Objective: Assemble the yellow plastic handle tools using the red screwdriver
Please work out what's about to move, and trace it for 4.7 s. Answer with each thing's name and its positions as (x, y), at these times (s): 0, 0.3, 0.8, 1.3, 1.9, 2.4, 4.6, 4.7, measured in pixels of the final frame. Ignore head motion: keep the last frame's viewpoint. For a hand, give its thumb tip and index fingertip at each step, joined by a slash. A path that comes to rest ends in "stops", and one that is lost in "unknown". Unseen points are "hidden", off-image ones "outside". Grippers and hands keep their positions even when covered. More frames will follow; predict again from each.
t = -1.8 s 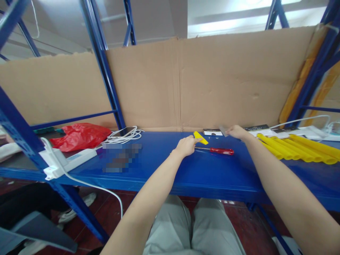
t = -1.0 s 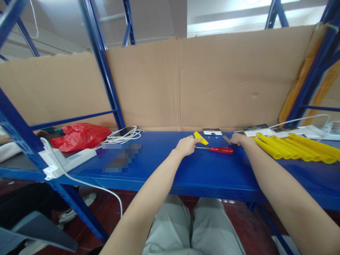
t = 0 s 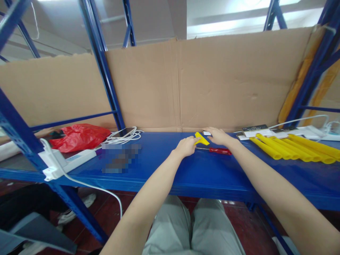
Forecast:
small yellow clamp plate: (202, 138) (203, 139) (204, 137) (206, 127) (207, 140) stops
right hand: (209, 136)/(201, 130) (202, 139)/(196, 137) (208, 137)/(197, 135) (207, 130)/(203, 130) (210, 139)/(211, 144) unknown

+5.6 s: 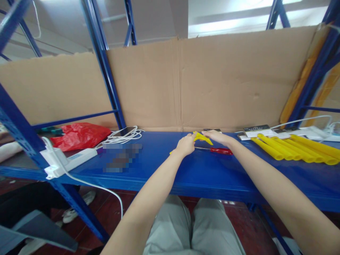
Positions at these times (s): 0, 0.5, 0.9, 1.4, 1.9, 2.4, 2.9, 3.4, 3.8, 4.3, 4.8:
yellow T-shaped scraper handle: (195, 138) (205, 131) (209, 132) (199, 136) (200, 137) (199, 136) (200, 136) (200, 137) (200, 140) stops
yellow T-shaped scraper handle: (268, 149) (268, 149) (268, 149) (268, 149) (268, 149) (268, 149) (268, 149) (256, 141) (256, 140) (211, 138) (208, 142)
black and white packaging card: (244, 135) (244, 135) (244, 135) (244, 135) (244, 135) (244, 135) (244, 135) (246, 136) (247, 135) (199, 125) (196, 128)
left hand: (193, 142)/(197, 133) (197, 143)/(199, 130) (206, 148)/(210, 137) (203, 142)/(201, 136) (202, 144)/(201, 141) (204, 142)/(202, 141) (204, 142)/(202, 137) (193, 136)/(192, 129) (190, 139)/(192, 132) (194, 135)/(193, 131) (195, 133)/(196, 130)
right hand: (202, 135)/(200, 140) (217, 124)/(214, 124) (220, 124)/(220, 123) (205, 129)/(200, 128) (215, 129)/(210, 127) (228, 128)/(222, 126) unknown

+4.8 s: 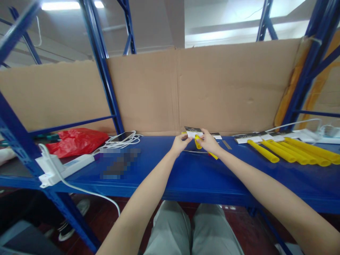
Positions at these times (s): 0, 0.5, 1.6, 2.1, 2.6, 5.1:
yellow T-shaped scraper handle: (205, 146) (205, 147) (199, 139) (198, 139) (195, 137) (176, 132)
black and white packaging card: (194, 132) (194, 130) (192, 129) (193, 128) (191, 128) (191, 143)
left hand: (193, 138)/(194, 135) (194, 134)/(197, 136) (190, 130)/(194, 133) (189, 129)/(193, 132) (179, 124)/(189, 126) (186, 128)/(178, 126)
right hand: (197, 139)/(199, 128) (194, 139)/(195, 128) (192, 137)/(195, 128) (195, 131)/(197, 130) (198, 126)/(198, 132) (194, 131)/(199, 137)

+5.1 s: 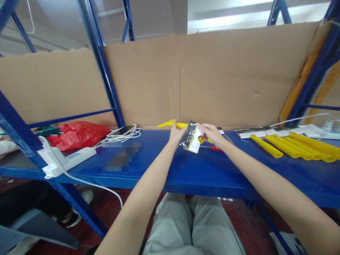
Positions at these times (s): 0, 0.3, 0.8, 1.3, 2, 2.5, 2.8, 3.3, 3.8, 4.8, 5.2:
yellow T-shaped scraper handle: (178, 125) (177, 130) (182, 132) (184, 134) (187, 135) (187, 135) (186, 137) (184, 139) (180, 144) (178, 146) (179, 148)
black and white packaging card: (193, 137) (206, 129) (215, 123) (210, 126) (211, 127) (210, 130) (214, 130) stops
red-handled screwdriver: (215, 149) (215, 149) (215, 149) (215, 149) (215, 149) (215, 149) (215, 149) (215, 149) (217, 149) (226, 140) (230, 136)
left hand: (187, 122)/(179, 120) (179, 125)/(172, 123) (182, 127)/(179, 125) (184, 127)/(183, 127) (188, 129)/(186, 129) (188, 129)/(187, 129) (186, 131)/(183, 125) (188, 133)/(188, 131) (187, 138)/(187, 137) (187, 137)/(190, 139) (189, 140)/(190, 139)
right hand: (196, 124)/(201, 131) (210, 123)/(212, 120) (219, 121)/(223, 121) (213, 125)/(215, 123) (216, 130)/(216, 129) (217, 135)/(212, 133) (216, 135)/(212, 132) (216, 134)/(213, 135) (215, 151)/(217, 151) (223, 144)/(224, 145) (226, 139)/(228, 141)

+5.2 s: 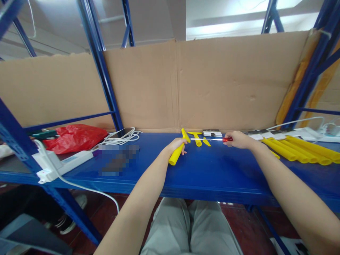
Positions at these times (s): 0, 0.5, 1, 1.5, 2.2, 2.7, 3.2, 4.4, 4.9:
red-handled screwdriver: (228, 140) (227, 140) (226, 142) (225, 146) stops
right hand: (224, 142)/(226, 144) (223, 143)/(225, 144) (221, 147)/(226, 148) (219, 151)/(225, 153) (222, 148)/(224, 148) stops

